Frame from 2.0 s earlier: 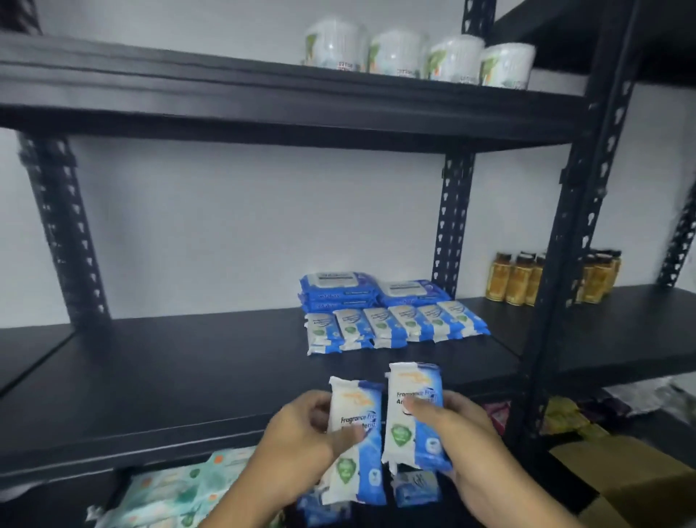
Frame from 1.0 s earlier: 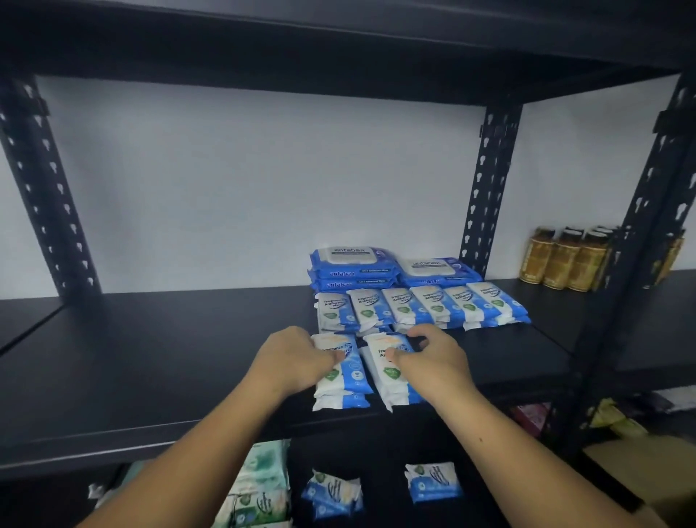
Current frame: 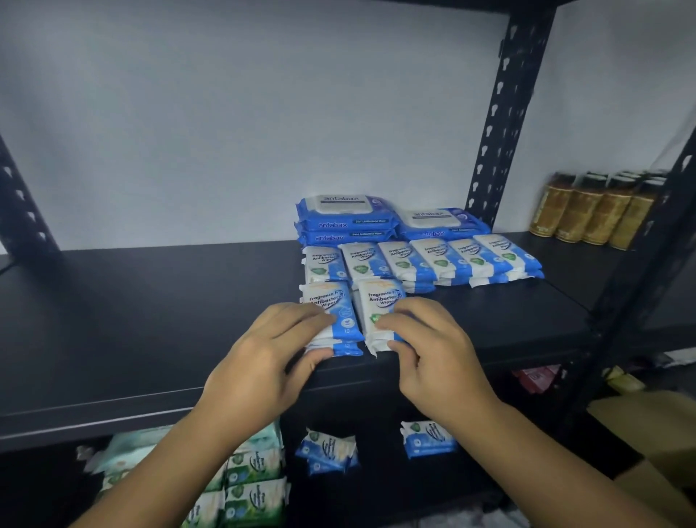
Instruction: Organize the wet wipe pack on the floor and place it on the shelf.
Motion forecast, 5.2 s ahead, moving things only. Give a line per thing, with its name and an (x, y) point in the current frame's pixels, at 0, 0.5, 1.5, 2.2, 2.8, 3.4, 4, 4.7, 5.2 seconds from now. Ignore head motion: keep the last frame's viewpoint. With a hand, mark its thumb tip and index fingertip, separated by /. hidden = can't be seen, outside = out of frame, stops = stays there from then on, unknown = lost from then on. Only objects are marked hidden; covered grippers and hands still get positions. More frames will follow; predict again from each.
small blue-and-white wipe packs: (381, 312) (380, 314) (401, 306) stops
small blue-and-white wipe packs: (327, 451) (327, 451) (343, 451) (340, 451) (342, 456) (350, 447) (346, 465) (400, 513) (519, 385)
small blue-and-white wipe pack: (428, 439) (428, 439) (428, 439) (422, 437) (401, 454) (402, 454) (403, 463) (452, 488) (589, 368)
left hand: (327, 348)/(331, 315) (323, 355)/(325, 312) (325, 458)/(335, 446) (334, 457)/(332, 440) (346, 456)/(336, 445) (350, 443)/(345, 430) (343, 463)/(336, 457) (414, 521)/(395, 495) (540, 376)/(510, 357)
right hand: (402, 340)/(384, 325) (411, 352)/(384, 317) (418, 448)/(419, 458) (419, 430)/(427, 442) (405, 451)/(409, 447) (405, 452)/(405, 449) (404, 461)/(405, 455) (445, 486)/(444, 473) (578, 366)/(578, 343)

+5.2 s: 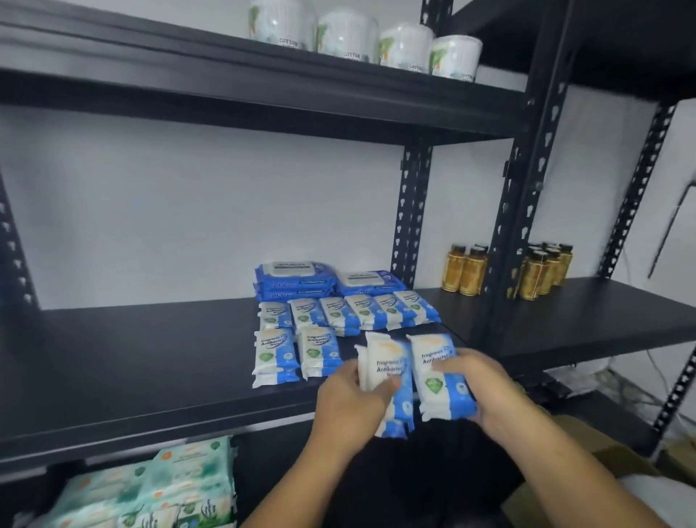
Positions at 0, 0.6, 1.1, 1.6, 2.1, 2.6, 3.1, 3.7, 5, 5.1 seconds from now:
small blue-and-white wipe packs: (387, 383) (386, 379) (383, 365) (372, 352) (369, 349) (365, 341) (364, 339) (367, 341) hidden hidden
small blue-and-white wipe pack: (440, 376) (403, 348) (399, 347) (404, 346) (402, 344) (396, 340) (396, 338) (396, 339) hidden hidden
left hand: (398, 376)/(386, 368) (380, 343)/(355, 330) (370, 345)/(361, 334) (374, 385)/(365, 361) (372, 378)/(366, 358) (379, 370)/(369, 341) (366, 367)/(366, 344) (368, 365)/(366, 328) (142, 499)/(140, 482) (146, 489)/(143, 478)
right hand: (430, 373)/(435, 360) (395, 340)/(400, 337) (396, 333)/(394, 316) (418, 378)/(405, 348) (411, 369)/(404, 347) (403, 360)/(393, 335) (400, 361)/(391, 333) (400, 359)/(398, 320) (217, 482)/(231, 464) (213, 475)/(230, 454)

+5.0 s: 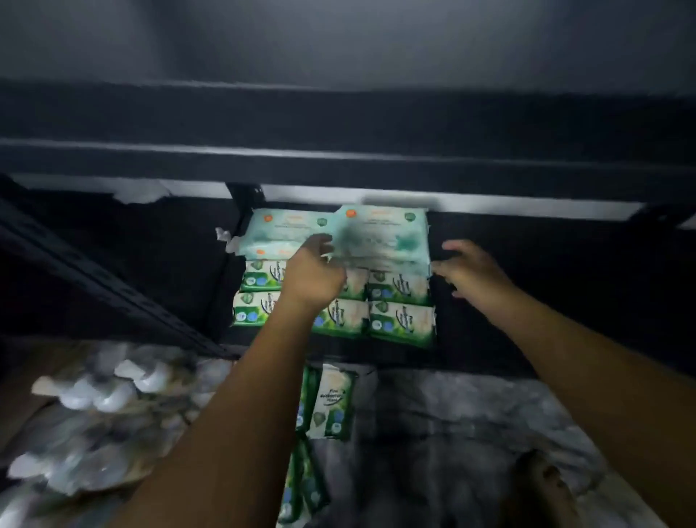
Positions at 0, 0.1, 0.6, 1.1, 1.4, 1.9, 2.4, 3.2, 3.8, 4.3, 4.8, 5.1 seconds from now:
stack of three large teal wipe packs: (381, 236) (381, 236) (383, 236) (411, 238) (402, 236) (413, 227) (383, 302) hidden hidden outside outside outside
left hand: (339, 259)/(332, 238) (339, 248)/(332, 234) (351, 233)/(344, 238) (375, 239)/(370, 222) (371, 230)/(357, 219) (380, 214)/(366, 192) (352, 296)/(307, 250) unknown
right hand: (426, 266)/(437, 248) (415, 255)/(432, 235) (399, 236)/(411, 221) (427, 238)/(436, 221) (415, 236)/(425, 217) (420, 241)/(443, 210) (389, 321)/(422, 256) unknown

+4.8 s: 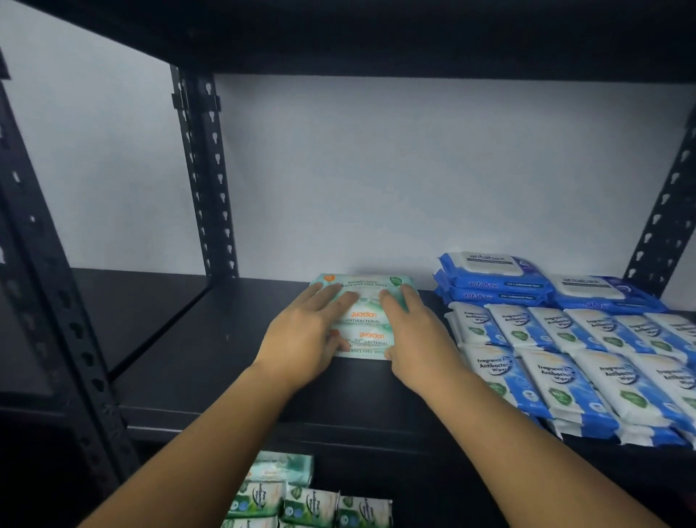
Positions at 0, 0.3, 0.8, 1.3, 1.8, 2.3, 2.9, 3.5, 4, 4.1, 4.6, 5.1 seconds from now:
stack of three large teal wipe packs: (363, 311) (371, 287) (375, 275) stops
stack of two large teal wipe packs: (281, 468) (281, 468) (281, 468) (281, 468) (281, 468) (281, 468) (272, 455) (274, 455) (275, 454) (275, 450) (268, 488) outside
left hand: (341, 340)/(352, 291) (349, 308)/(361, 268) (355, 294)/(364, 259) (339, 319)/(336, 286) outside (234, 484)/(236, 468) (256, 449)/(249, 444) (259, 449)/(252, 439) (264, 447)/(264, 440) (263, 444)/(260, 436) (253, 486)/(242, 462) outside
right hand: (391, 349)/(383, 288) (396, 312)/(385, 268) (397, 300)/(388, 260) (410, 328)/(404, 296) outside (303, 490)/(311, 472) (287, 455)/(298, 443) (292, 457)/(298, 443) (288, 460)/(296, 447) (287, 452)/(302, 431) (270, 494)/(306, 460) outside

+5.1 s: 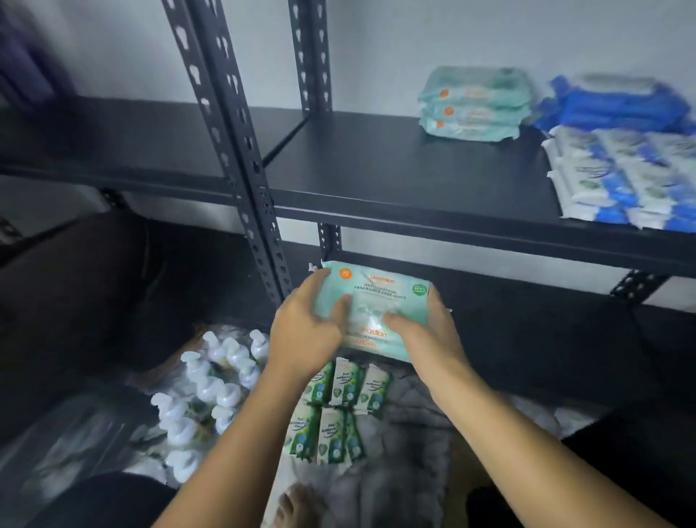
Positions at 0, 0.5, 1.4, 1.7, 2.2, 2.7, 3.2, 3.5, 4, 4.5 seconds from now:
stack of two large teal wipe packs: (373, 310) (478, 172) (461, 161) (457, 163) (388, 144) (363, 113) (382, 102) stops
left hand: (349, 294)/(330, 270) (425, 140)/(390, 102) (427, 139)/(405, 129) (430, 201)/(431, 153) (367, 182)/(367, 140) (336, 123)/(344, 90) (359, 118)/(366, 86) (358, 112)/(362, 85) (323, 166)/(344, 146) (281, 390)/(291, 379)
right hand: (384, 321)/(399, 294) (533, 171)/(542, 99) (486, 162)/(519, 116) (478, 213)/(483, 155) (416, 182)/(405, 129) (385, 133)/(373, 97) (410, 121)/(396, 100) (406, 127)/(398, 86) (406, 171)/(393, 150) (369, 380)/(360, 375)

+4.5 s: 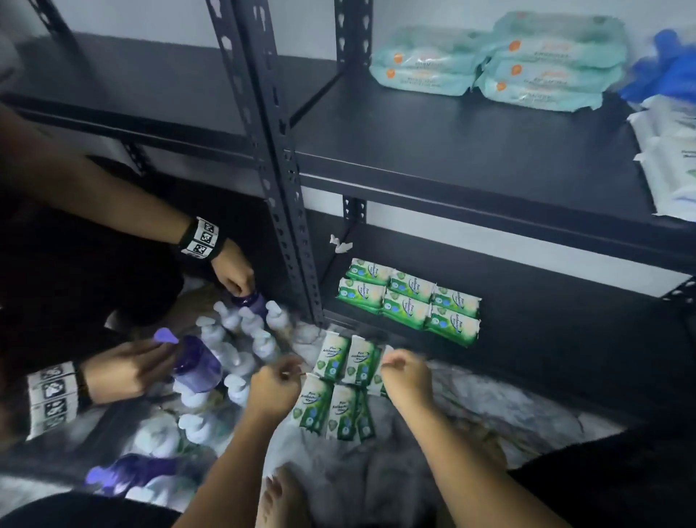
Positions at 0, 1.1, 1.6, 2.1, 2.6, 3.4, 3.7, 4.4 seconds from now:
small green-and-white wipe packs: (312, 404) (317, 408) (320, 407) (332, 388) (393, 306) (560, 147) (538, 154) (548, 141)
small green-and-white wipe packs: (348, 413) (354, 413) (359, 418) (378, 408) (457, 307) (661, 148) (617, 159) (611, 159)
left hand: (295, 372)/(305, 362) (312, 406)/(311, 403) (318, 408)/(313, 397) (328, 383)/(324, 364) (393, 294)/(386, 268) (544, 120)/(542, 91) (526, 128)/(516, 114) (532, 189)/(545, 148)
right hand: (387, 372)/(378, 366) (355, 415)/(362, 410) (359, 421)/(366, 410) (375, 409)/(392, 373) (454, 305)/(485, 271) (627, 147)/(688, 96) (601, 159)/(645, 115) (627, 164)/(600, 144)

